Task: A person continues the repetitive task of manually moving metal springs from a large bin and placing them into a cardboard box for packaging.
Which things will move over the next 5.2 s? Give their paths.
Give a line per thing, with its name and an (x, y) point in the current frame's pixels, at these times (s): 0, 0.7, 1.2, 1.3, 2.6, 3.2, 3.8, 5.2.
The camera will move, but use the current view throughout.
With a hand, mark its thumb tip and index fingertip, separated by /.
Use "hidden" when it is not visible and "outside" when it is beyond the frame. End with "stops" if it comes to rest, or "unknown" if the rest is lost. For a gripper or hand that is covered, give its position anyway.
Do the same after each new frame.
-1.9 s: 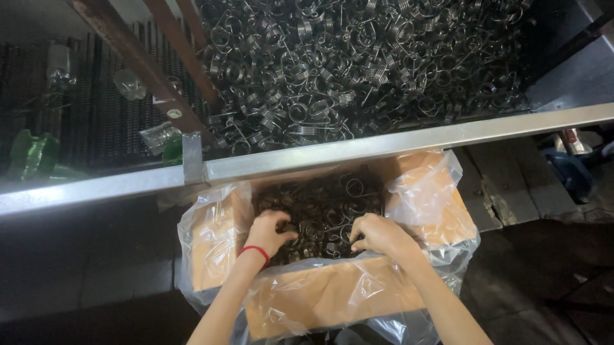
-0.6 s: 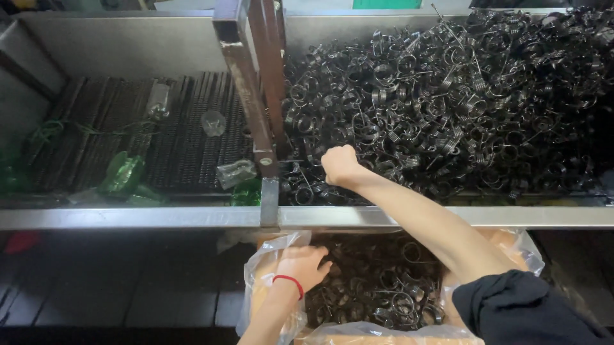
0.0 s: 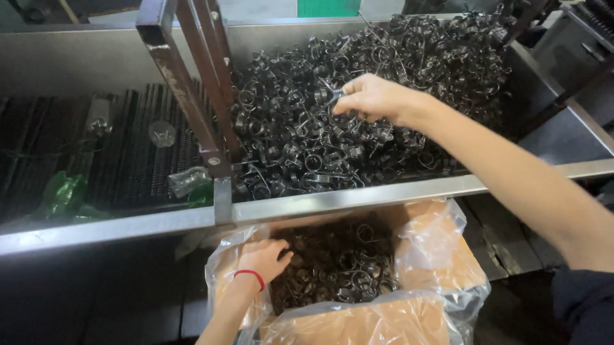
coiled metal torsion spring: (334, 94) (324, 239) (337, 231) (336, 231) hidden hidden hidden hidden
small tangle of metal springs: hidden hidden hidden hidden hidden (270, 151) (294, 134) (377, 70)
left hand: (291, 254)/(286, 249) (318, 242)/(316, 229) (294, 241)/(291, 235) (292, 243)/(289, 237) (302, 260)/(297, 247) (300, 259)/(296, 250) (301, 257)/(297, 248) (299, 256)/(296, 253)
right hand: (335, 110)/(342, 115) (338, 241)/(328, 241) (340, 236)/(348, 236) (334, 231)/(342, 228) (287, 179)/(278, 157) (288, 175)/(277, 162) (300, 128)/(288, 127) (372, 79)/(381, 67)

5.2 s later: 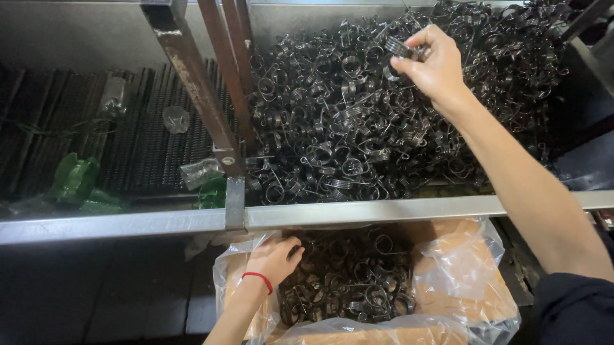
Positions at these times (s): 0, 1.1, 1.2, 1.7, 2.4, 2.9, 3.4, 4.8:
small tangle of metal springs: (401, 53) (379, 87) (350, 116) (348, 129) (321, 122) (293, 82) (349, 207) (321, 227)
left hand: (301, 249)/(299, 245) (303, 248)/(302, 247) (303, 246)/(300, 245) (304, 244)/(303, 243) (306, 239)/(305, 238) (306, 239)/(306, 239) (305, 236)/(307, 231) (306, 230)/(300, 229)
right hand: (395, 64)/(406, 50) (376, 87)/(376, 100) (354, 131)/(360, 131) (341, 130)/(347, 128) (321, 119)/(326, 125) (294, 89)/(293, 93) (345, 237)/(379, 225) (330, 242)/(327, 228)

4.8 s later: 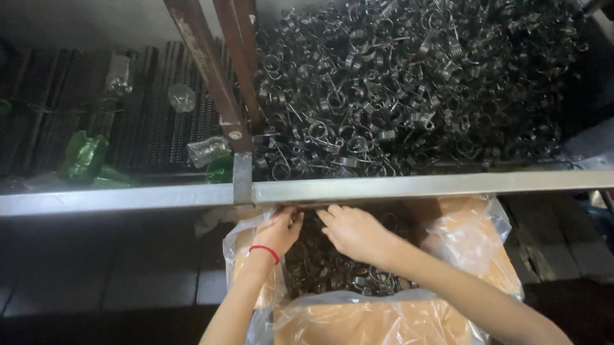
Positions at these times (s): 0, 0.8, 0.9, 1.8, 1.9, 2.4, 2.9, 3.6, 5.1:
metal torsion spring with looped arms: hidden (280, 95) (296, 61) (326, 203) (316, 216) (315, 232) (314, 235) (302, 214) (313, 209)
metal torsion spring with looped arms: hidden (281, 53) (298, 21) (349, 187) (340, 205) (334, 224) (334, 233) (314, 213) (328, 199)
left hand: (303, 217)/(297, 216) (295, 222)/(296, 214) (296, 224)/(297, 216) (278, 195)/(306, 201) (271, 202)/(310, 205) (309, 231)/(312, 223) (310, 223)/(314, 226) (295, 216)/(293, 207) (305, 212)/(303, 194)
right hand: (326, 230)/(324, 216) (273, 45)/(294, 68) (285, 27)/(329, 32) (351, 193)/(350, 204) (344, 213)/(344, 221) (334, 240)/(337, 239) (331, 246)/(336, 247) (315, 228)/(321, 225) (325, 210)/(328, 217)

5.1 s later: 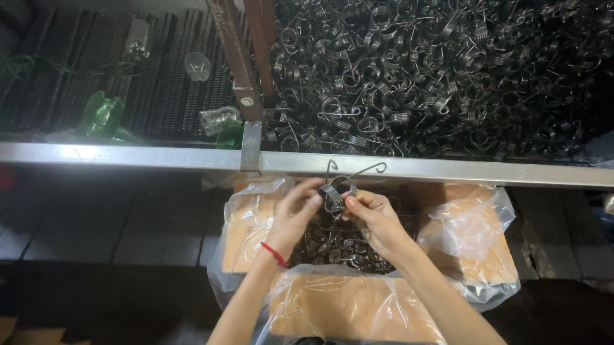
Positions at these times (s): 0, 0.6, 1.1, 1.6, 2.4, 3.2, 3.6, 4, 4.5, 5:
metal torsion spring with looped arms: (331, 196) (338, 212) (335, 212) (347, 199) (352, 193) (337, 192) (333, 194) (326, 193) (321, 201) (317, 192)
metal torsion spring with looped arms: (347, 188) (356, 208) (355, 207) (365, 191) (368, 194) (353, 190) (350, 195) (345, 199) (343, 206) (350, 221)
left hand: (322, 199)/(321, 181) (336, 211)/(344, 210) (331, 213)/(342, 208) (333, 199)/(337, 199) (340, 190)/(337, 212) (325, 197)/(325, 206) (322, 191)/(319, 200) (325, 189)/(321, 208) (338, 210)/(321, 223) (320, 192)/(305, 202)
right hand: (344, 199)/(346, 207) (344, 201)/(343, 202) (353, 197)/(351, 204) (375, 188)/(371, 187) (375, 189)/(373, 191) (359, 188)/(353, 203) (351, 195)/(348, 207) (353, 200)/(345, 216) (343, 203)/(338, 217) (352, 220)/(349, 234)

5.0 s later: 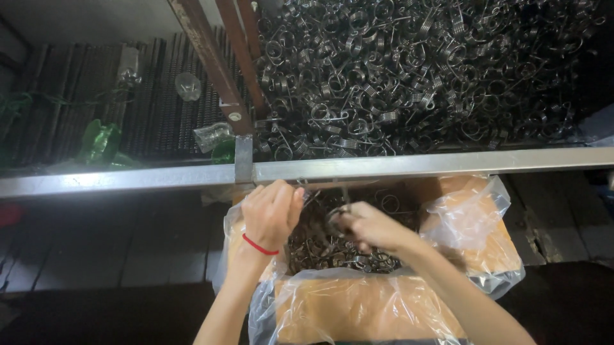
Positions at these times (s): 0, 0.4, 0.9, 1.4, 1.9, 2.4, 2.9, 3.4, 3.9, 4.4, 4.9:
metal torsion spring with looped arms: (300, 195) (313, 207) (330, 220) (317, 213) (300, 211) hidden hidden hidden hidden hidden hidden
metal torsion spring with looped arms: (339, 220) (365, 224) (369, 195) (373, 189) hidden hidden hidden hidden hidden hidden hidden
dark coiled metal spring: hidden hidden hidden hidden hidden hidden (315, 84) (355, 95) (382, 40) (363, 66) (355, 89)
left hand: (302, 195)/(290, 206) (328, 214)/(311, 213) (330, 231)/(331, 232) (320, 224)/(310, 232) (305, 214)/(305, 213) (301, 195)/(299, 186) (300, 195)/(297, 184) (302, 198)/(299, 190) (303, 200)/(298, 195) (302, 195)/(300, 183) (301, 194)/(300, 184)
right hand: (340, 220)/(338, 233) (365, 234)/(367, 237) (369, 198)/(368, 199) (382, 199)/(372, 196) (357, 200)/(360, 203) (330, 207)/(334, 209) (306, 92)/(316, 88) (350, 101)/(361, 107) (386, 17)/(387, 38) (359, 51)/(362, 65) (364, 87)/(359, 88)

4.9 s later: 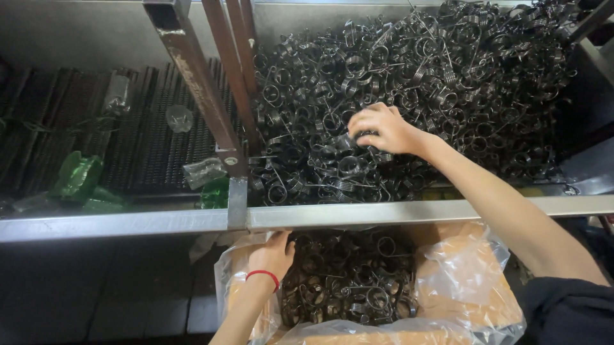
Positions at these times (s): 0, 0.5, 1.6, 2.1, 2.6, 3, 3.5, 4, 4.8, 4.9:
dark coiled metal spring: (349, 141) (352, 156) (315, 276) (320, 255) (320, 255) hidden hidden hidden hidden hidden
long-armed metal torsion springs, hooked together: hidden hidden hidden hidden hidden hidden (352, 129) (351, 122) (337, 133) (360, 143)
left hand: (291, 244)/(290, 232) (291, 244)/(290, 233) (289, 222)/(287, 232) (288, 225)/(286, 228) (289, 223)/(284, 231) (286, 228)/(281, 236) (282, 228)/(278, 231) (281, 228)/(276, 233) (280, 230)/(273, 239) (282, 232)/(275, 240)
right hand: (358, 140)/(353, 140) (368, 159)/(351, 164) (316, 281)/(321, 281) (321, 260)/(326, 258) (326, 263)/(324, 263) (316, 180)/(318, 182) (354, 131)/(359, 126) (359, 127)/(364, 127) (351, 134)/(355, 136) (374, 142)/(372, 144)

